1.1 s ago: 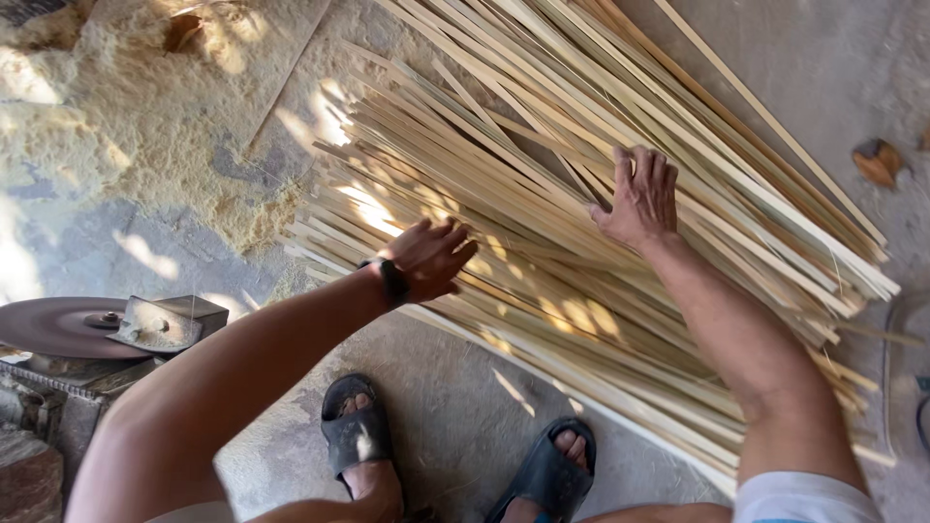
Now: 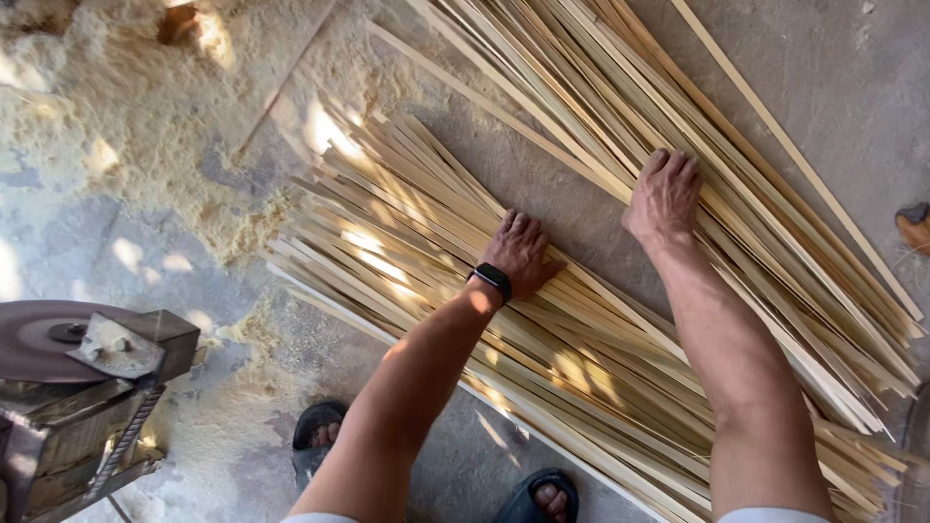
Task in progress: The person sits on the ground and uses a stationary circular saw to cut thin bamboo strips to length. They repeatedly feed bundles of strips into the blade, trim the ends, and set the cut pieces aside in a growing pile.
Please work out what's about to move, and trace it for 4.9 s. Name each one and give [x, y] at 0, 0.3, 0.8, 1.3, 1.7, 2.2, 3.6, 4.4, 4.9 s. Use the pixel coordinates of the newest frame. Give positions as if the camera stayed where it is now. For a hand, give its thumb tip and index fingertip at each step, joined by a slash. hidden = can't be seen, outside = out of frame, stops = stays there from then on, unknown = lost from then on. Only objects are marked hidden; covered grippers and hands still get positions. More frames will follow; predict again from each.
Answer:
bundle of bamboo strips: [639, 182] [657, 203] [609, 215] [534, 247] [522, 252] [553, 239] outside outside [288, 500]
left hand: [564, 264]/[543, 228] [564, 267]/[543, 219] [589, 199]/[545, 164] [531, 215]/[524, 200] [526, 226]/[533, 213] [568, 227]/[572, 210] outside outside [178, 454]/[212, 403]
right hand: [638, 210]/[665, 149] [663, 202]/[663, 187] [620, 245]/[627, 214] [612, 219]/[637, 208] [623, 225]/[638, 215] [603, 301]/[634, 265] outside outside outside

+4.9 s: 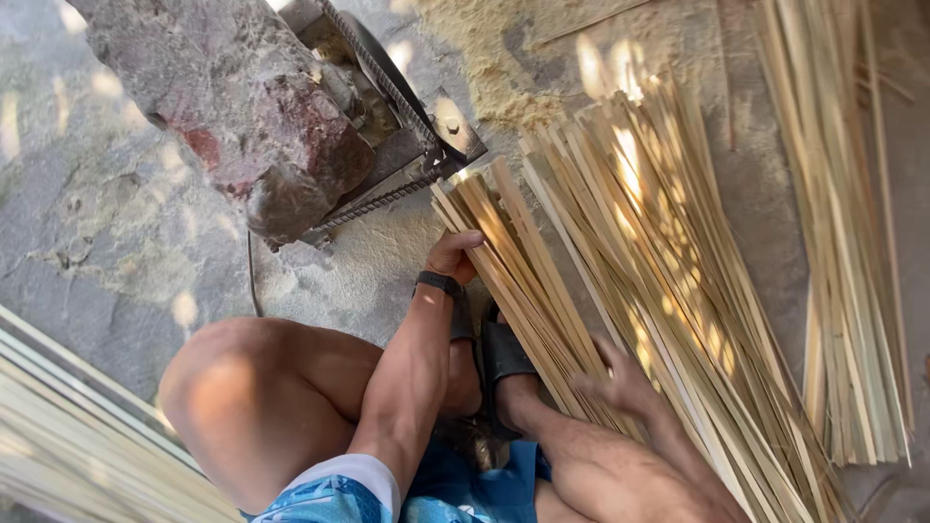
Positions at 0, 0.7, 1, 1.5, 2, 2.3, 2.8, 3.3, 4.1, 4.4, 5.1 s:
bundle of bamboo strips: [541, 312] [516, 298] [512, 295] [516, 292] [503, 292] [496, 282] [503, 288] [507, 299] [506, 288] stops
single thin bamboo strip: hidden [532, 239] [491, 210] [530, 251] [516, 246] [515, 222] [508, 222] [532, 225] [488, 197] [521, 222] [517, 215]
left hand: [476, 232]/[491, 212] [473, 224]/[476, 212] [462, 227]/[468, 227] [477, 212]/[479, 209] [466, 216]/[471, 207] [453, 230]/[470, 199] [461, 225]/[464, 222] [463, 230]/[467, 224] [466, 224]/[469, 219] [471, 207]/[473, 204] [471, 207]/[472, 201]
right hand: [572, 370]/[578, 333] [527, 239]/[523, 219] [498, 216]/[493, 202] [519, 267]/[529, 236] [528, 262]/[530, 255] [520, 236]/[517, 221] [502, 219]/[499, 205] [523, 232]/[524, 213] [492, 202]/[487, 192] [520, 234]/[520, 213] [517, 229]/[518, 208]

